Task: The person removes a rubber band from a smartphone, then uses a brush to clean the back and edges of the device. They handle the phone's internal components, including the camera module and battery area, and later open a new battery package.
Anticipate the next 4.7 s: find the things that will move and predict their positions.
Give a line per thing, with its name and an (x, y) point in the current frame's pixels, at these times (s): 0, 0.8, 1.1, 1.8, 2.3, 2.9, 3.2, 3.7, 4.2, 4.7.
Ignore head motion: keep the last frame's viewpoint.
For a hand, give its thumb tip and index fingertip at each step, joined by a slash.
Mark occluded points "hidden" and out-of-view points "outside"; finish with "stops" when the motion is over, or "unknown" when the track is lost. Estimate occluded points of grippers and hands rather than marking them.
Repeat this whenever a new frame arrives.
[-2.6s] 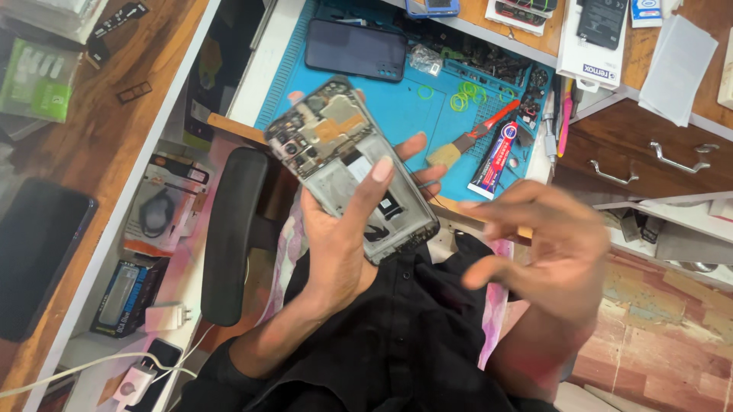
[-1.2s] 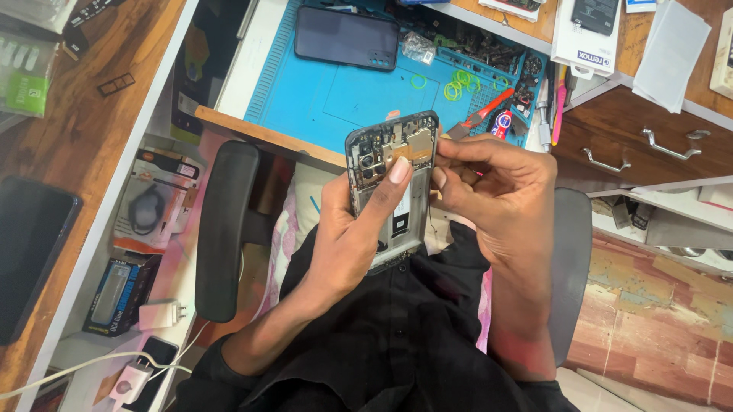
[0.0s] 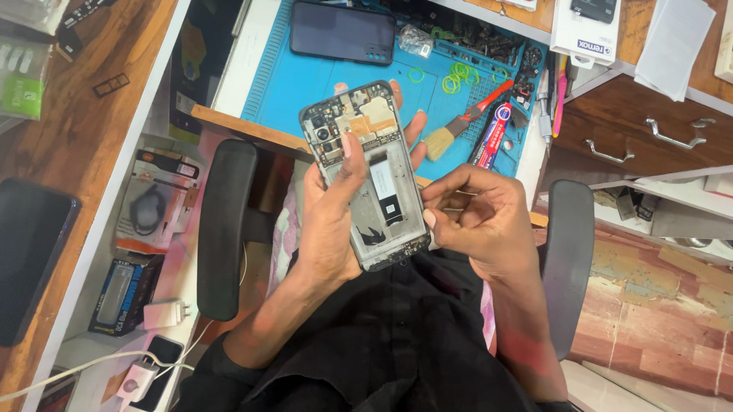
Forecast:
opened smartphone with exposed circuit board: (366, 176) (346, 164) (356, 156) (343, 155) (339, 156) (337, 157) (337, 169) (335, 168) (339, 164) (334, 172)
left hand: (350, 139)/(383, 100) (312, 136)/(332, 75) (402, 182)/(329, 79) (398, 179)/(307, 82) (398, 179)/(298, 73) (393, 179)/(297, 84) (401, 187)/(299, 92) (398, 182)/(319, 96) (398, 184)/(328, 95) (396, 197)/(305, 106)
right hand: (426, 218)/(428, 194) (444, 206)/(428, 171) (449, 215)/(464, 160) (448, 206)/(459, 195) (445, 209)/(454, 196) (461, 199)/(461, 164) (446, 189)/(434, 171) (447, 195)/(430, 172) (441, 210)/(430, 175) (431, 219)/(431, 181)

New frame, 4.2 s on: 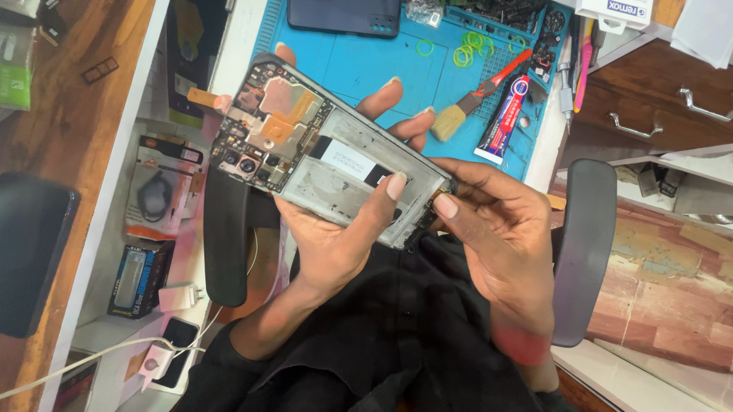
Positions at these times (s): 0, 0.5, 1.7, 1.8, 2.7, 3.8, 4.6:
opened smartphone with exposed circuit board: (334, 154) (328, 164) (290, 234) (287, 240) (285, 260) (333, 165) (334, 157)
left hand: (397, 176)/(319, 79) (395, 191)/(294, 92) (366, 251)/(298, 201) (361, 250)/(292, 213) (368, 263)/(317, 238) (411, 191)/(362, 96) (402, 184)/(352, 89)
right hand: (446, 203)/(434, 164) (434, 213)/(435, 170) (423, 246)/(441, 215) (417, 245)/(436, 212) (427, 243)/(438, 216) (448, 189)/(439, 168) (448, 190)/(431, 169)

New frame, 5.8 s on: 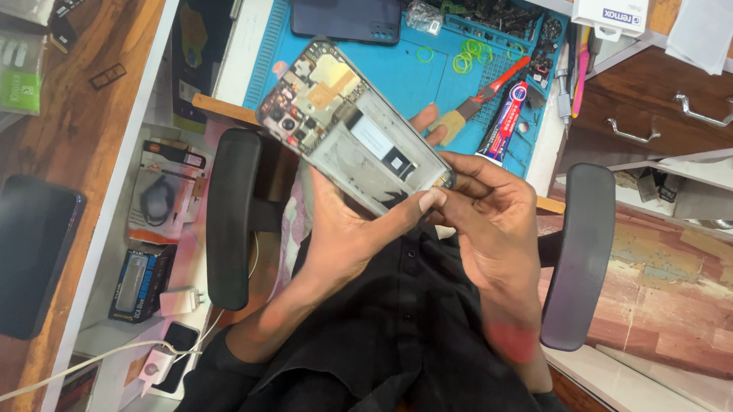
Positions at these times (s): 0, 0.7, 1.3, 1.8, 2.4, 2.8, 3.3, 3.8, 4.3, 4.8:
opened smartphone with exposed circuit board: (355, 133) (354, 132) (359, 132) (350, 129) (348, 131) (335, 131) stops
left hand: (428, 195)/(393, 120) (422, 194)/(369, 124) (412, 184)/(369, 130) (403, 179)/(359, 121) (409, 189)/(346, 111) (409, 189)/(318, 108) (411, 197)/(308, 119) (412, 197)/(322, 111) (409, 196)/(310, 108) (414, 198)/(317, 114)
right hand: (437, 194)/(437, 155) (437, 207)/(446, 149) (436, 197)/(442, 178) (419, 186)/(431, 177) (425, 195)/(438, 181) (424, 208)/(445, 157) (427, 204)/(443, 159) (425, 205)/(443, 160) (430, 204)/(440, 160) (431, 203)/(442, 162)

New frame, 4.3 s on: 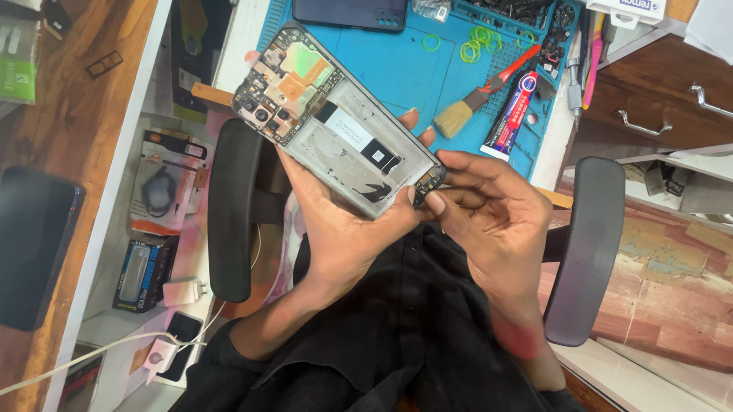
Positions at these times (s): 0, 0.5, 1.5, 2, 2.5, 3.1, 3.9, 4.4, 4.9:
opened smartphone with exposed circuit board: (338, 126) (339, 128) (330, 136) (324, 144) (327, 191) (323, 185) (328, 192) (325, 210) (325, 226)
left hand: (413, 192)/(311, 100) (418, 193)/(319, 106) (420, 199)/(306, 123) (421, 205)/(298, 138) (424, 207)/(351, 147) (430, 204)/(346, 148) (428, 209)/(385, 152) (431, 221)/(410, 162) (432, 223)/(408, 167)
right hand: (435, 200)/(446, 155) (435, 199)/(448, 157) (427, 195)/(449, 154) (432, 200)/(453, 156) (430, 203)/(451, 160) (431, 205)/(454, 161) (431, 205)/(454, 162) (434, 215)/(453, 177) (438, 220)/(456, 179)

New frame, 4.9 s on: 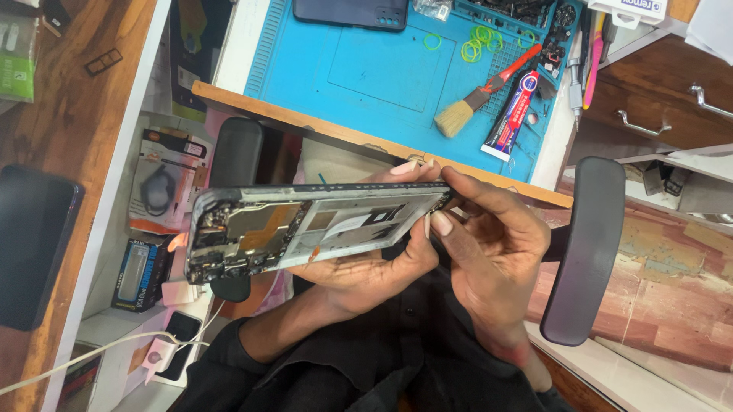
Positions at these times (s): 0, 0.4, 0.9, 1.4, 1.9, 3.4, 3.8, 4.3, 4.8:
opened smartphone with exposed circuit board: (324, 227) (325, 234) (324, 234) (325, 237) (328, 239) (325, 234) (328, 246) (330, 169) (332, 167)
left hand: (432, 224)/(409, 169) (433, 229)/(411, 175) (432, 227)/(410, 169) (429, 235)/(412, 174) (428, 232)/(415, 174) (431, 221)/(409, 165) (412, 218)/(425, 178) (428, 205)/(366, 143) (423, 200)/(334, 136)
right hand: (438, 221)/(457, 181) (439, 221)/(457, 185) (436, 218)/(454, 181) (435, 219)/(454, 178) (440, 221)/(456, 181) (434, 216)/(448, 172) (435, 219)/(446, 179) (446, 201)/(452, 156) (441, 205)/(452, 162)

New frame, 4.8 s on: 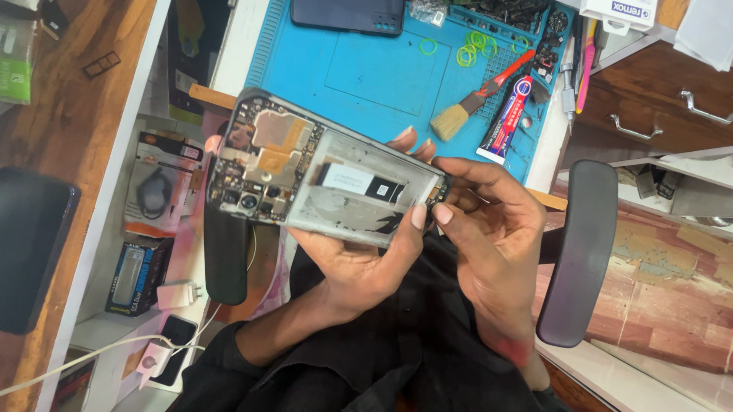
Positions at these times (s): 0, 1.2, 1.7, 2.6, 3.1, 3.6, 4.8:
opened smartphone with exposed circuit board: (326, 172) (365, 150) (398, 176) (397, 178) (396, 174) (389, 174) (371, 184)
left hand: (416, 205)/(327, 142) (393, 182)/(363, 121) (409, 186)/(392, 130) (407, 189)/(385, 122) (406, 185)/(381, 120) (394, 185)/(374, 122) (377, 215)/(349, 97)
right hand: (435, 210)/(445, 167) (446, 193)/(448, 175) (420, 169)/(450, 133) (423, 163)/(425, 150) (419, 171)/(418, 151) (412, 172)/(409, 155) (435, 118)/(434, 104)

